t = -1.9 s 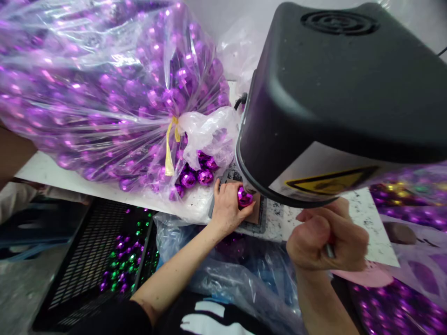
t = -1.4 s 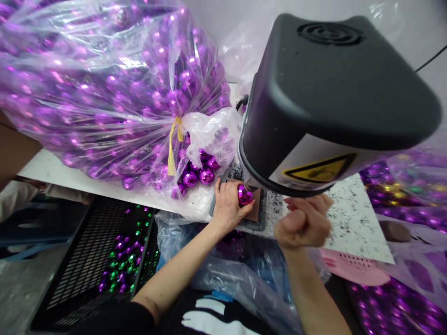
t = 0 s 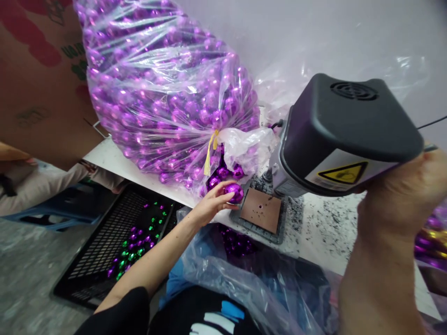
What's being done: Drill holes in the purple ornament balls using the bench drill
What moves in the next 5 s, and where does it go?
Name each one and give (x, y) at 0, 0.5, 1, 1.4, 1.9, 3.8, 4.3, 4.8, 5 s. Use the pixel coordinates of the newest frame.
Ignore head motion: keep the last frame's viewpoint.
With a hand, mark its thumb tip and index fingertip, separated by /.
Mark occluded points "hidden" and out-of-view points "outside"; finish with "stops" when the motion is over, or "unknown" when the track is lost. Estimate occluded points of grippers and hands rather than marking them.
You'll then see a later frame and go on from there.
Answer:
purple ornament ball: (235, 194) (253, 205) (263, 205) (265, 204) (265, 205) hidden hidden hidden hidden
purple ornament ball: (213, 183) (213, 183) (213, 183) (213, 183) (213, 183) hidden (242, 196) (251, 201) (253, 203)
drill feed lever with red grip: (423, 151) (425, 149) (427, 149) (431, 151) (364, 246) hidden (425, 151) stops
left hand: (235, 192)/(237, 182) (263, 213)/(255, 195) (270, 214)/(266, 197) (270, 211)/(268, 195) (271, 212)/(267, 197) (222, 187)/(223, 176) (242, 196)/(244, 196) (255, 207)/(252, 192) (254, 210)/(253, 193)
right hand: (407, 126)/(376, 165) (409, 129)/(373, 159) (410, 130)/(369, 155) (411, 139)/(375, 167) (334, 218)/(333, 208) unknown

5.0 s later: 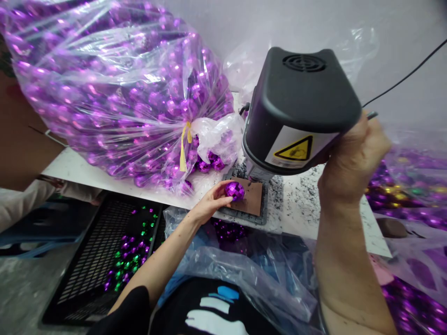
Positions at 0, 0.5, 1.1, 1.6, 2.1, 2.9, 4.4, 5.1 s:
purple ornament ball: (235, 192) (236, 188) (245, 190) (248, 191) (248, 190) (247, 191) hidden hidden
drill feed lever with red grip: (367, 118) (369, 117) (369, 117) (372, 123) (323, 210) (313, 214) hidden (363, 126)
left hand: (235, 198)/(235, 182) (242, 192)/(237, 179) (250, 198)/(248, 184) (253, 195)/(248, 184) (252, 196)/(249, 185) (252, 197)/(249, 186) (218, 167)/(228, 159) (223, 178)/(228, 185)
right hand: (358, 105)/(327, 131) (362, 107)/(327, 134) (362, 108)/(327, 133) (352, 118)/(328, 139) (303, 196)/(299, 187) (299, 194)/(292, 195) unknown

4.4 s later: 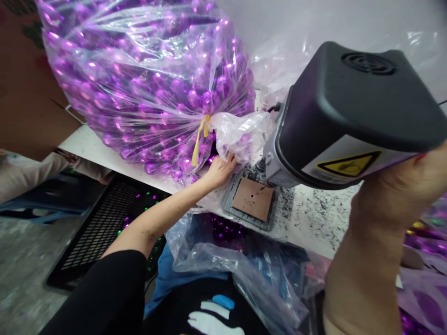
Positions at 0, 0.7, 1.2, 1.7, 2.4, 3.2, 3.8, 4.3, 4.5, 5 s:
purple ornament ball: hidden (237, 185) (246, 188) (256, 193) (256, 194) (256, 195) (257, 193) (243, 232) (225, 239) hidden
purple ornament ball: hidden (208, 171) (208, 171) (208, 171) (208, 171) (208, 171) (208, 171) (208, 171) (208, 171) (221, 173)
drill feed lever with red grip: hidden (423, 145) (423, 144) (421, 143) (420, 172) (335, 232) (360, 217) (427, 139) (427, 138) (425, 136)
left hand: (229, 165)/(240, 158) (235, 178)/(239, 185) (253, 192)/(248, 181) (258, 201)/(259, 186) (260, 199)/(257, 187) (261, 202)/(259, 187) (262, 200)/(258, 187) (250, 240)/(250, 215) (234, 230)/(235, 206) (221, 175)/(226, 166)

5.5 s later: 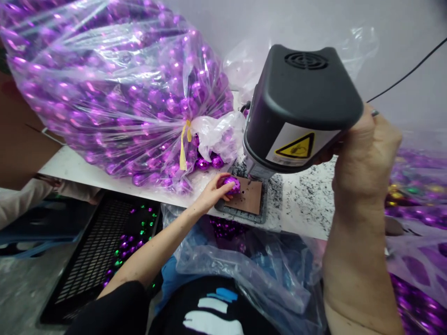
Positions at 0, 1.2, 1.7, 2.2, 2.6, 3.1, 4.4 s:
purple ornament ball: (232, 185) (247, 189) stops
drill feed lever with red grip: (370, 115) (366, 149) (338, 188) (362, 155) (367, 122) (364, 125) (318, 206)
left hand: (235, 182)/(233, 176) (253, 195)/(248, 183) stops
right hand: (355, 101)/(328, 132) (344, 131)/(326, 150) (316, 179)/(309, 180) (337, 132)/(325, 160) (346, 98)/(338, 140) (340, 105)/(333, 142) (301, 193)/(299, 185)

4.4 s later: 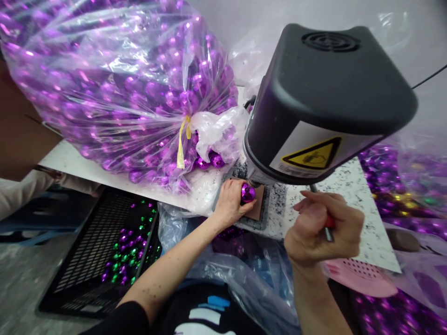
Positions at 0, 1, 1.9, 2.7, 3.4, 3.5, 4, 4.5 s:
drill feed lever with red grip: (327, 221) (400, 140) (393, 127) (400, 126) (404, 124) (407, 132) (339, 220) (318, 220)
left hand: (252, 199)/(247, 186) (252, 198)/(249, 185) (220, 168)/(224, 154) (247, 198)/(242, 182) (255, 198)/(248, 185) stops
right hand: (307, 204)/(305, 195) (362, 127)/(346, 156) (374, 102)/(354, 145) (390, 93)/(358, 142) (403, 98)/(347, 134) (400, 112)/(351, 145) (314, 202)/(312, 195) (302, 210)/(298, 202)

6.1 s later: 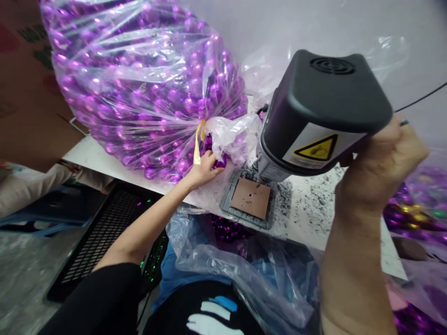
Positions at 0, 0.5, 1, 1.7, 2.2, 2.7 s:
purple ornament ball: (219, 163) (238, 192) (253, 191) stops
drill feed lever with red grip: (399, 126) (397, 124) (396, 123) (396, 149) (321, 204) (318, 206)
left hand: (223, 166)/(224, 157) (248, 195)/(240, 186) (260, 196)/(252, 184) (259, 200)/(257, 187) stops
right hand: (380, 113)/(352, 140) (387, 111)/(348, 138) (392, 111)/(347, 139) (375, 137)/(346, 156) (319, 204)/(311, 193) (310, 210)/(305, 199)

